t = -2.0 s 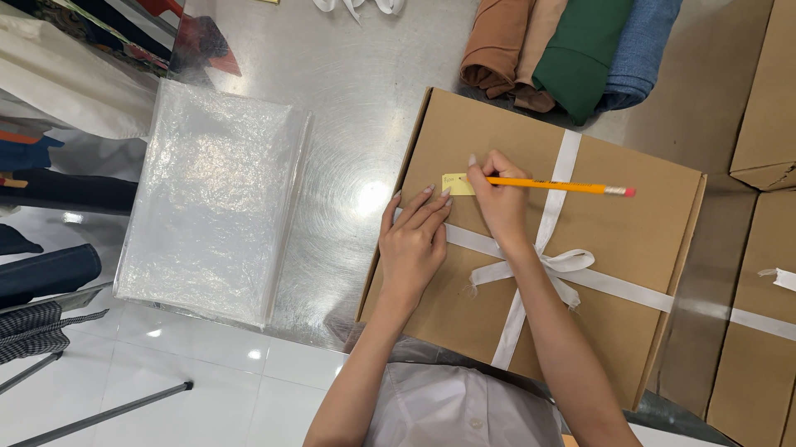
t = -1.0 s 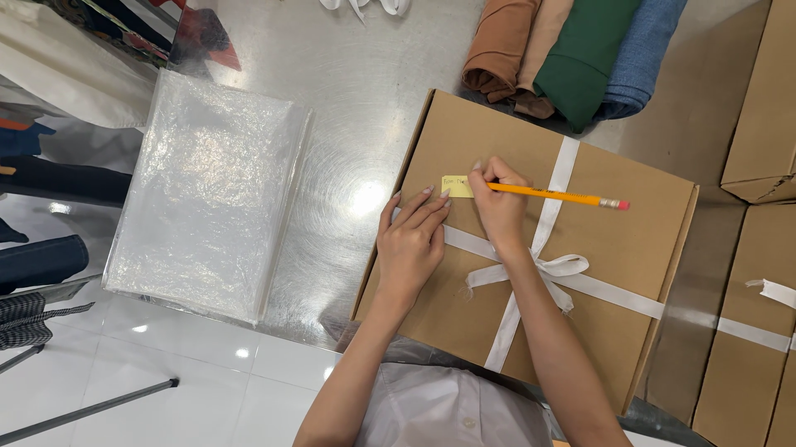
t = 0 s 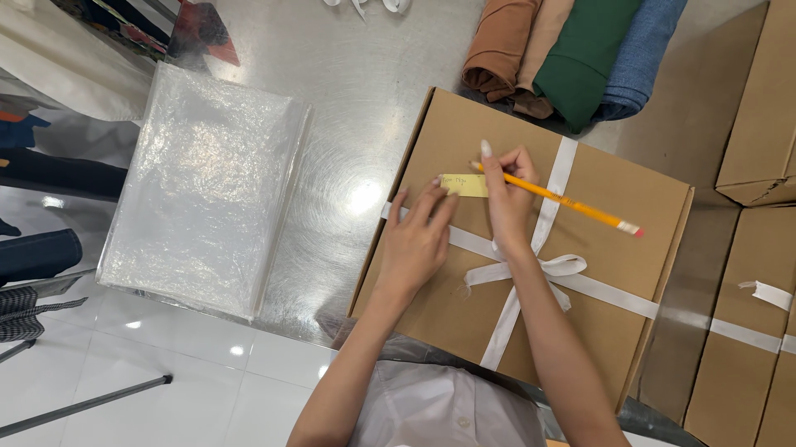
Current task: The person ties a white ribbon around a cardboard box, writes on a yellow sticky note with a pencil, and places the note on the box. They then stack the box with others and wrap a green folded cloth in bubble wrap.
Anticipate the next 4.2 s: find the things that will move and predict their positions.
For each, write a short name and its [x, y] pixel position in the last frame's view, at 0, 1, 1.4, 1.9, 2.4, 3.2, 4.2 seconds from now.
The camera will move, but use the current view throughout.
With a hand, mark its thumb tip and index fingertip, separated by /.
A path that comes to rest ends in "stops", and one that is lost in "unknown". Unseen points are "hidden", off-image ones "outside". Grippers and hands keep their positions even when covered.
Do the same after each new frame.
left hand: [443, 218]/[456, 197] [453, 218]/[465, 197] [451, 219]/[464, 197] [451, 219]/[465, 196] [456, 218]/[467, 192] [470, 217]/[472, 194] [469, 217]/[473, 197]
right hand: [485, 150]/[495, 173] [487, 170]/[494, 190] [488, 168]/[494, 189] [491, 171]/[497, 189] [482, 158]/[495, 181] [496, 167]/[505, 188] [496, 171]/[504, 189]

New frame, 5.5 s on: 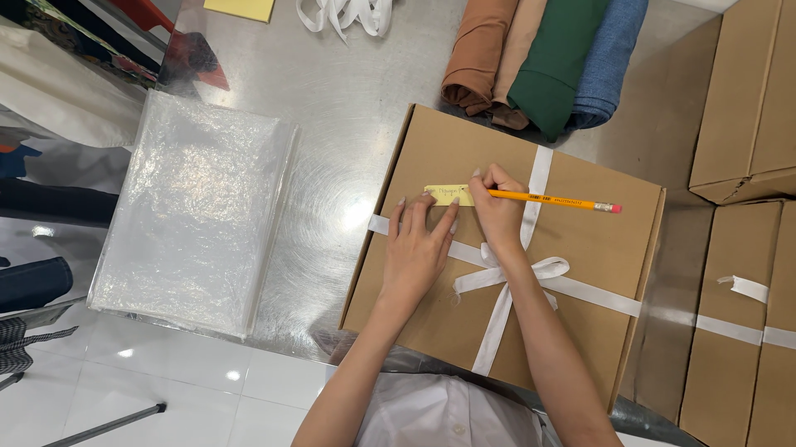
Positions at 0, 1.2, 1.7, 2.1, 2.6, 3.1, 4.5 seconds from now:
yellow pencil with pink eraser: [541, 199] [554, 198] [554, 199] [557, 194] [560, 200] [561, 202] [537, 201]
right hand: [478, 180]/[486, 198] [486, 180]/[493, 197] [489, 183]/[494, 199] [488, 185]/[495, 200] [491, 183]/[498, 199] [494, 182]/[501, 199] [454, 184]/[469, 198]

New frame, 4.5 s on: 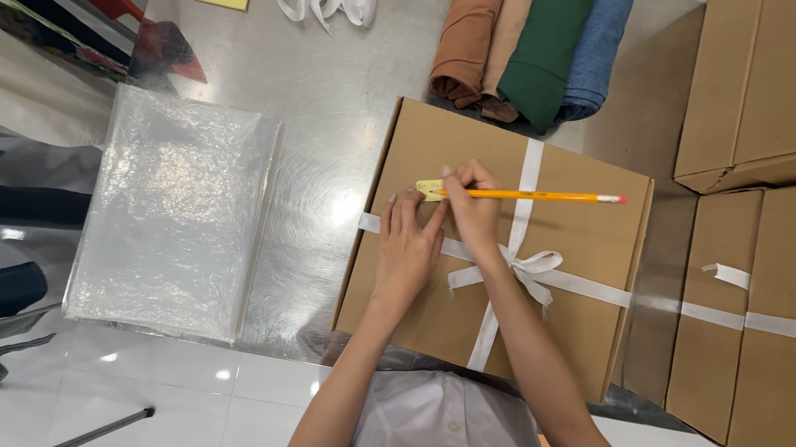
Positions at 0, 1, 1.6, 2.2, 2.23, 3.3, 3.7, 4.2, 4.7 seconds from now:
yellow pencil with pink eraser: [530, 195] [505, 194] [515, 190] [513, 189] [514, 189] [520, 195] [523, 194] stops
left hand: [439, 224]/[445, 203] [424, 219]/[429, 204] stops
right hand: [445, 179]/[461, 193] [435, 181]/[444, 198] [446, 180]/[454, 195] [445, 181]/[453, 196] [446, 181]/[454, 196] [451, 179]/[460, 197] [453, 184]/[462, 200] stops

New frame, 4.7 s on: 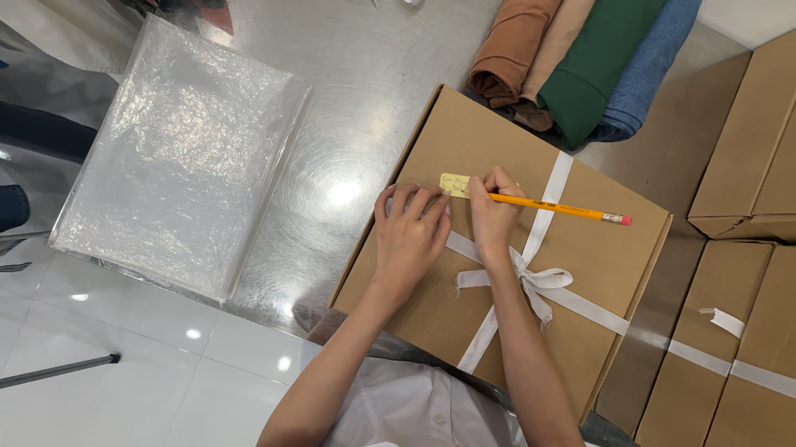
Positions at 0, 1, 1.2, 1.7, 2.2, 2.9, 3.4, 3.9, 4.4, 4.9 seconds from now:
yellow pencil with pink eraser: [547, 206] [553, 209] [559, 209] [555, 208] [559, 211] [567, 217] [567, 215] [571, 218] [573, 218] [582, 229]
right hand: [477, 183]/[485, 200] [485, 182]/[490, 200] [489, 185]/[496, 201] [486, 185]/[493, 202] [490, 189]/[496, 204] [499, 187]/[505, 205] [500, 189]/[504, 206] [504, 191]/[509, 207] [505, 191]/[511, 208] [516, 169]/[526, 190]

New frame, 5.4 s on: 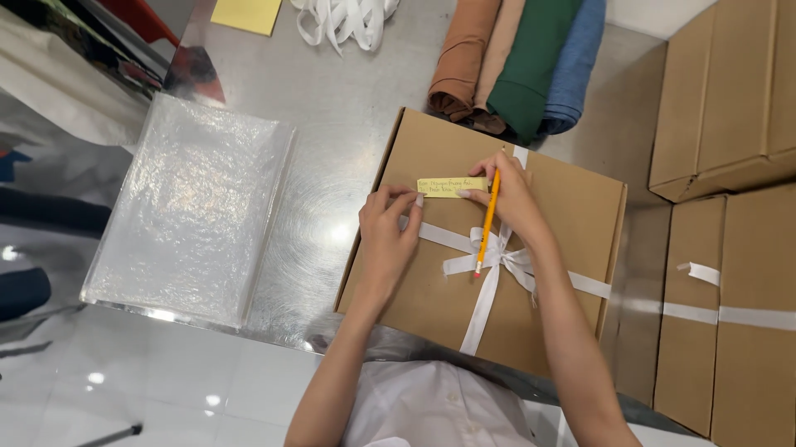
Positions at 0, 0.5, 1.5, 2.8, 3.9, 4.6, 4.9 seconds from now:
yellow pencil with pink eraser: [490, 214] [598, 257] [628, 310] [646, 300] [237, 82] [241, 53] [241, 53]
yellow sticky note strip with handwriting: [453, 187] [548, 204] [573, 254] [570, 275] stops
left hand: [418, 203]/[420, 199] [475, 228]/[477, 226] [516, 261]/[518, 256] [546, 250]/[540, 247] [257, 102]/[264, 126] [258, 103]/[268, 120] [334, 179]/[335, 198]
right hand: [462, 194]/[489, 181] [568, 218]/[604, 220] [597, 256]/[626, 267] [637, 243]/[657, 259] [361, 150]/[349, 162] [394, 188]/[388, 222] [533, 281]/[566, 275]

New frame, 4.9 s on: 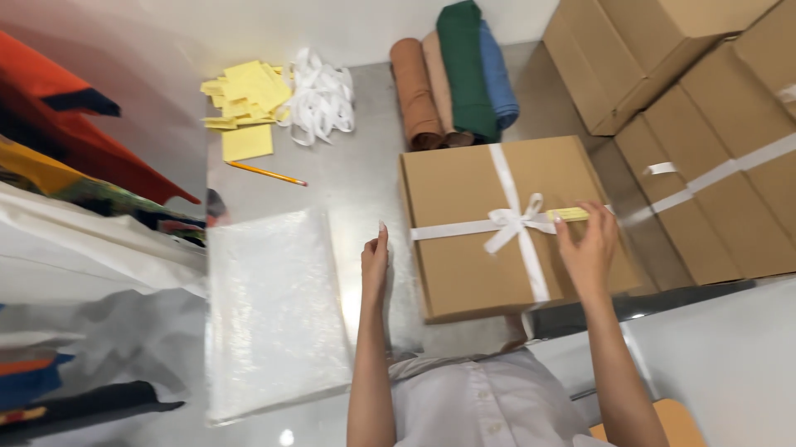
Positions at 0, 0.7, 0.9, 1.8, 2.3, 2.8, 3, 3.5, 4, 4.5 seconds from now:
yellow sticky note strip with handwriting: [573, 214] [587, 213] [581, 216] [749, 185] [779, 195] [768, 158] [751, 156] [761, 173] stops
cardboard box tied with white ribbon: [512, 225] [525, 226] [515, 225] [626, 155] [643, 162] [637, 134] [624, 136] [626, 151] [600, 146] [626, 146]
left hand: [385, 221]/[382, 242] [470, 247]/[431, 276] [457, 250]/[429, 270] [453, 143]/[455, 145] [431, 195]/[445, 171] [463, 144]/[462, 139] [456, 140]/[451, 135] [458, 141]/[440, 140] [456, 146]/[438, 139] [488, 153]/[459, 145]
right hand: [560, 221]/[578, 204] [597, 184]/[587, 197] [583, 204]/[579, 214] [784, 183]/[751, 186] outside/[745, 171] [788, 137]/[731, 148] [767, 141]/[708, 156] [772, 159]/[703, 174] [736, 199]/[737, 188] [699, 191]/[703, 169]

